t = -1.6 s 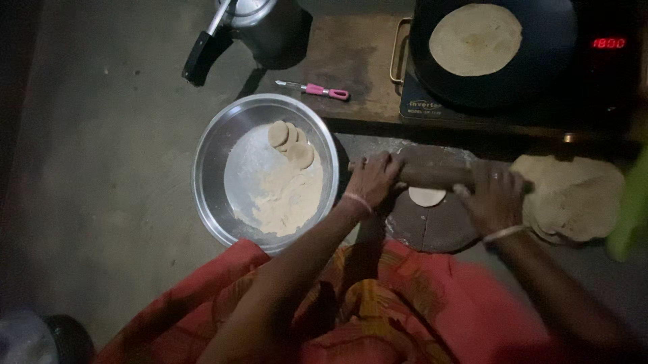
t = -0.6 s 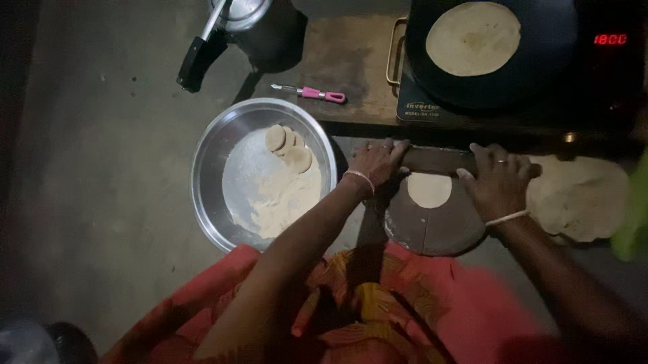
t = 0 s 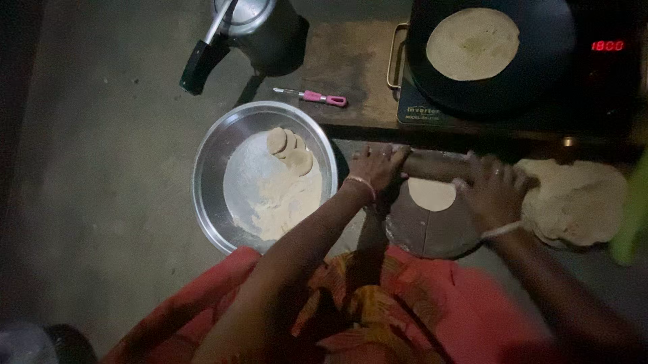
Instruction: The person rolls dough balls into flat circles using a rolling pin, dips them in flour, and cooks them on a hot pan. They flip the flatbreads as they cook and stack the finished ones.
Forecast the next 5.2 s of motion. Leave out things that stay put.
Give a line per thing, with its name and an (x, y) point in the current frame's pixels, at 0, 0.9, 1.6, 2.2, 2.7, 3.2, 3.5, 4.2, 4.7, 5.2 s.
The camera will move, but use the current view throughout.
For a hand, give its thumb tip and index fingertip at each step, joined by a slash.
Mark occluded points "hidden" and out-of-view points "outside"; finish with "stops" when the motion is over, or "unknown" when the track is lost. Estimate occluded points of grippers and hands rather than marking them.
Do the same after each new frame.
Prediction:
wooden rolling pin: (443, 168) (442, 175) (435, 215) (443, 232) (442, 233) (441, 230) (439, 233) (436, 221) stops
round dough disc: (432, 189) (432, 189) (432, 189) (432, 194) (434, 199) (425, 189) (337, 134) (290, 189) (301, 192) (417, 174)
left hand: (406, 176)/(404, 150) (409, 178)/(409, 149) (407, 224)/(397, 196) (416, 184)/(409, 170) (418, 183)/(411, 173) (417, 181)/(409, 182) (333, 147)/(328, 150) (287, 191)/(282, 188) (305, 199)/(301, 200) (383, 200)/(389, 190)
right hand: (454, 188)/(476, 157) (457, 191)/(479, 166) (451, 233)/(475, 206) (442, 248)/(456, 214) (442, 248)/(457, 214) (443, 248)/(457, 212) (443, 247)/(456, 212) (446, 236)/(458, 205) stops

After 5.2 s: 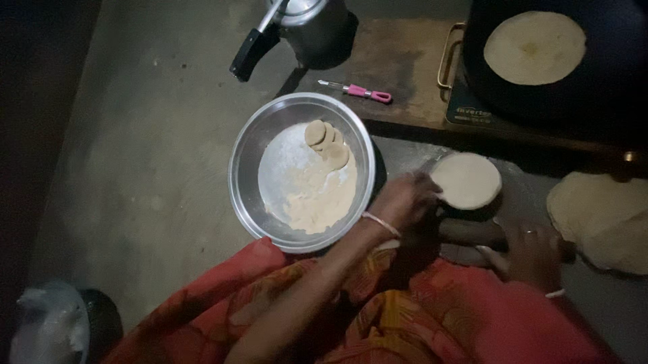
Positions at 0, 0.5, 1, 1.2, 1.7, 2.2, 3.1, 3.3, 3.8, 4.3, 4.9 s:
wooden rolling pin: (476, 235) (478, 234) (479, 234) (478, 235) (479, 234) (476, 232) (492, 177) (478, 218) (488, 200) (465, 241) (479, 187)
round dough disc: (466, 181) (487, 191) (487, 191) (487, 191) (487, 191) (473, 198) (475, 205) (475, 205) (475, 205) (465, 203) (469, 203)
brown-spotted flatbread: (535, 48) (535, 48) (541, 39) (540, 31) (565, 54) stops
left hand: (427, 204)/(434, 195) (429, 231)/(435, 215) (429, 229)/(436, 215) (429, 231)/(437, 215) (429, 228)/(439, 213) (428, 230)/(442, 208) (461, 183)/(456, 152) (446, 221)/(444, 191) (453, 203)/(448, 173) (436, 220)/(431, 213) (435, 190)/(422, 162)
right hand: (480, 251)/(503, 218) (538, 185)/(538, 174) (538, 84)/(541, 73) (555, 54)/(562, 51) (516, 126)/(518, 128) (481, 203)/(481, 190) (506, 196)/(529, 165) (491, 240)/(505, 206) (498, 224)/(521, 198) (475, 212)/(487, 190) (506, 212)/(520, 182)

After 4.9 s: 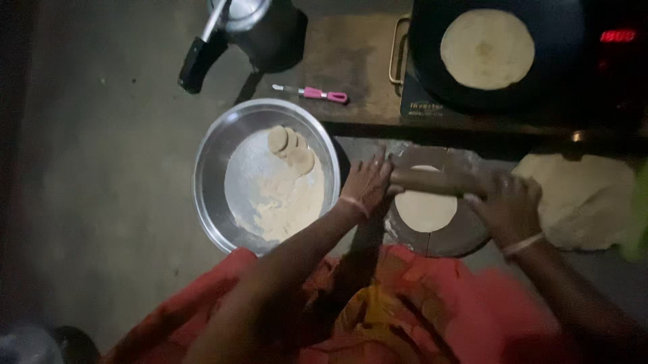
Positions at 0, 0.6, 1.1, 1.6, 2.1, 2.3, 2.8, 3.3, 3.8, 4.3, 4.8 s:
wooden rolling pin: (440, 182) (448, 174) (443, 177) (440, 191) (433, 201) (444, 173) (452, 182) (446, 182) (435, 243) (439, 249) (440, 251)
brown-spotted flatbread: (487, 49) (487, 49) (487, 49) (487, 49) (487, 49) (487, 49) (487, 49) (487, 49) (487, 49) (485, 43) (478, 29)
left hand: (400, 190)/(386, 162) (411, 181)/(400, 151) (403, 186)/(391, 158) (403, 194)/(395, 161) (394, 202)/(386, 169) (407, 176)/(395, 141) (408, 181)/(399, 142) (406, 196)/(387, 156) (394, 238)/(394, 211) (390, 235)/(397, 213) (386, 238)/(394, 213)
right hand: (468, 204)/(478, 174) (476, 192)/(478, 165) (473, 201)/(472, 174) (472, 210)/(470, 183) (472, 220)/(471, 195) (476, 197)/(475, 170) (505, 181)/(503, 161) (505, 171)/(499, 156) (498, 180)/(507, 183) (485, 88)/(488, 81) (490, 64)/(501, 54)

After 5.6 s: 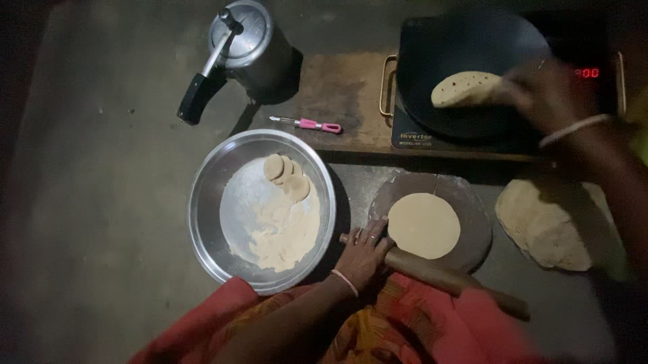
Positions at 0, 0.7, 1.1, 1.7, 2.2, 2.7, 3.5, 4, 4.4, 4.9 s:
brown-spotted flatbread: (470, 90) (471, 69) stops
cooked flatbread: (551, 222) (551, 218) (551, 215) (564, 156) (475, 62) (470, 67) (463, 70) (465, 77) stops
left hand: (387, 263)/(389, 238) (382, 261)/(387, 234) (376, 251)/(386, 232) (375, 262)/(388, 235) (386, 262)/(391, 236) (380, 258)/(387, 241) (379, 253)/(386, 237) (379, 259)/(386, 235) stops
right hand: (500, 82)/(511, 77) (570, 190)/(575, 193) (573, 191)/(579, 190) (584, 138)/(591, 148) (472, 67)/(476, 68) (450, 89)/(452, 55) (445, 91)/(447, 57) (476, 110)/(465, 93) (475, 103)/(472, 91) (483, 84)/(489, 80)

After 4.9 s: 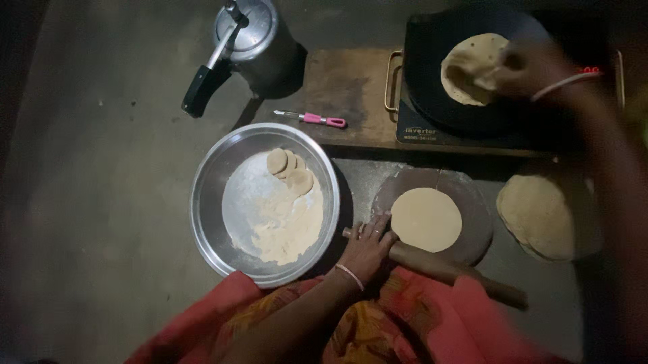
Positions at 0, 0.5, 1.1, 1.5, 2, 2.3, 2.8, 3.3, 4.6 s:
wooden rolling pin: (435, 266) (437, 266) (439, 268) (437, 262) (435, 263) (434, 265) (434, 265) (435, 263) (435, 216)
round dough disc: (426, 219) (426, 219) (426, 219) (426, 219) (426, 218) (424, 219) (424, 218) (478, 104) (469, 74)
brown-spotted flatbread: (476, 67) (476, 67) (496, 118) (597, 136) (560, 200) stops
cooked flatbread: (478, 73) (558, 205) (558, 205) (558, 205) hidden hidden hidden hidden hidden
left hand: (382, 252)/(393, 228) (383, 250)/(392, 232) (388, 250)/(398, 231) (385, 258)/(395, 226) (385, 249)/(394, 226) (384, 251)/(393, 229) (390, 255)/(394, 229) (385, 248)/(390, 230) (300, 185)/(287, 168)
right hand: (495, 80)/(501, 76) (541, 81)/(549, 83) (499, 150)/(511, 120) (594, 131)/(598, 130) (448, 222)/(451, 197) (435, 208)/(444, 200) (436, 203)/(439, 195) (501, 108)/(488, 98) (418, 225)/(422, 210)

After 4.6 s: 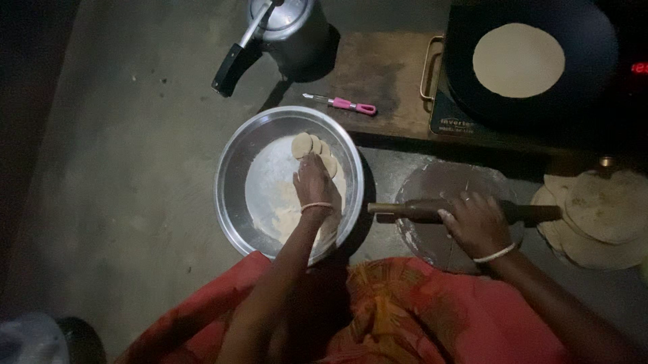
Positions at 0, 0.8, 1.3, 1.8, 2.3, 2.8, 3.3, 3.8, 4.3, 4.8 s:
wooden rolling pin: (464, 211) (464, 214) (467, 213) (466, 213) (466, 216) (462, 217) (464, 224) (466, 226) stops
small dough disc: (325, 166) (323, 195) (329, 204) (314, 202) (356, 172) (450, 181) (457, 195) stops
left hand: (325, 170)/(313, 152) (329, 198)/(328, 199) (334, 208)/(321, 207) (327, 206)/(320, 203) (350, 182)/(345, 182) (416, 230)/(426, 203) (414, 221)/(424, 206) stops
right hand: (444, 219)/(450, 204) (442, 219)/(454, 204) (444, 216)/(452, 197) (443, 217)/(449, 198) (445, 224)/(454, 202) (447, 224)/(455, 201) (468, 203)/(467, 198) (535, 78)/(538, 73) (482, 102)/(511, 72) (514, 87)/(524, 76)

